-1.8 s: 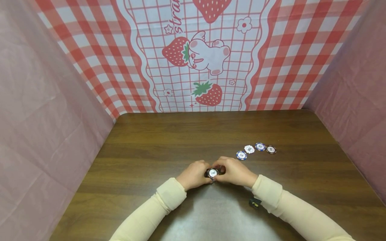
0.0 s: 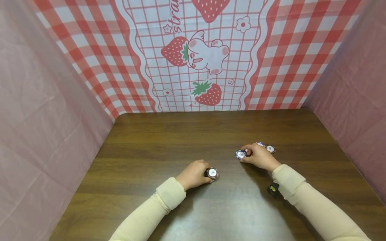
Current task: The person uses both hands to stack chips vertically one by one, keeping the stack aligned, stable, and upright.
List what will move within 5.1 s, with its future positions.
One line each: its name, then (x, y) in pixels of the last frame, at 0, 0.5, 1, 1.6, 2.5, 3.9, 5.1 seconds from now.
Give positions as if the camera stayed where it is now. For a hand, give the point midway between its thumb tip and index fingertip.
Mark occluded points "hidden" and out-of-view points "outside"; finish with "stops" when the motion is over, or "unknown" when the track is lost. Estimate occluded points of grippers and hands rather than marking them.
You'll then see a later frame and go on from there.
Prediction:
blue poker chip: (241, 155) (241, 155) (241, 155) (240, 156) (225, 158) (213, 171) (213, 172)
right hand: (244, 155) (244, 155) (244, 157) (244, 157) (229, 159) (216, 172) (220, 164)

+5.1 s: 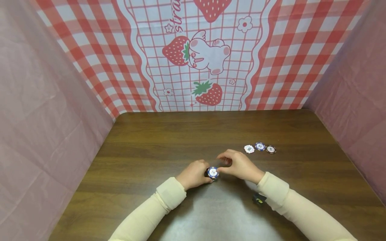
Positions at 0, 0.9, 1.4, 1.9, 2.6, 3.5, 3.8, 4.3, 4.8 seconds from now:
dark brown poker chip: (271, 149) (271, 149) (271, 149) (271, 149) (271, 149) (270, 150) (270, 150) (271, 151) (264, 148)
right hand: (220, 164) (246, 149) (264, 145) (271, 148) (272, 149) (273, 150) (273, 150) (273, 151) (268, 149)

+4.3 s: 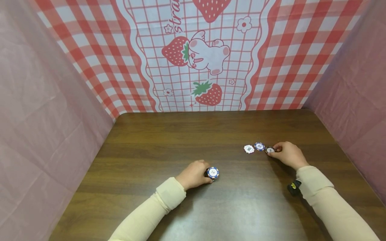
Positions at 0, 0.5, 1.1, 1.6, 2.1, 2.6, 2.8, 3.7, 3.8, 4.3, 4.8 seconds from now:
dark brown poker chip: (270, 151) (263, 148) (244, 150) (228, 156) (220, 163) (216, 167) (215, 169) (214, 172) stops
right hand: (273, 151) (267, 149) (248, 151) (232, 157) (224, 164) (220, 168) (219, 170) (217, 172) (217, 173) (218, 170) (228, 155)

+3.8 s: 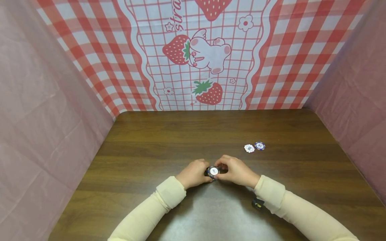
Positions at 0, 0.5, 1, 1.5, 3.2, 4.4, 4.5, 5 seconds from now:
right hand: (218, 172) (218, 169) (228, 155) (243, 144) (264, 144) (261, 145) stops

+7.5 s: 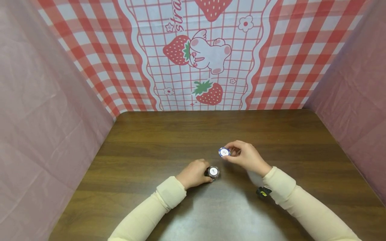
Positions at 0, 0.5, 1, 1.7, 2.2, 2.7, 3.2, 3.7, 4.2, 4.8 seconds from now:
purple poker chip: (224, 153) (217, 162) (215, 169) (213, 171) stops
right hand: (228, 153) (221, 163) (217, 170) (216, 171) (218, 166) (229, 152) (245, 143) (251, 144) (252, 147) (252, 149)

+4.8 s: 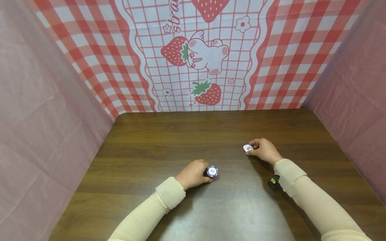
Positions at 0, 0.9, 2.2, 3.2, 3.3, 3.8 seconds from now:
white poker chip: (248, 148) (248, 150) (234, 144) (214, 163) (213, 165) (212, 169)
right hand: (250, 149) (250, 150) (238, 146) (218, 163) (217, 165) (215, 170)

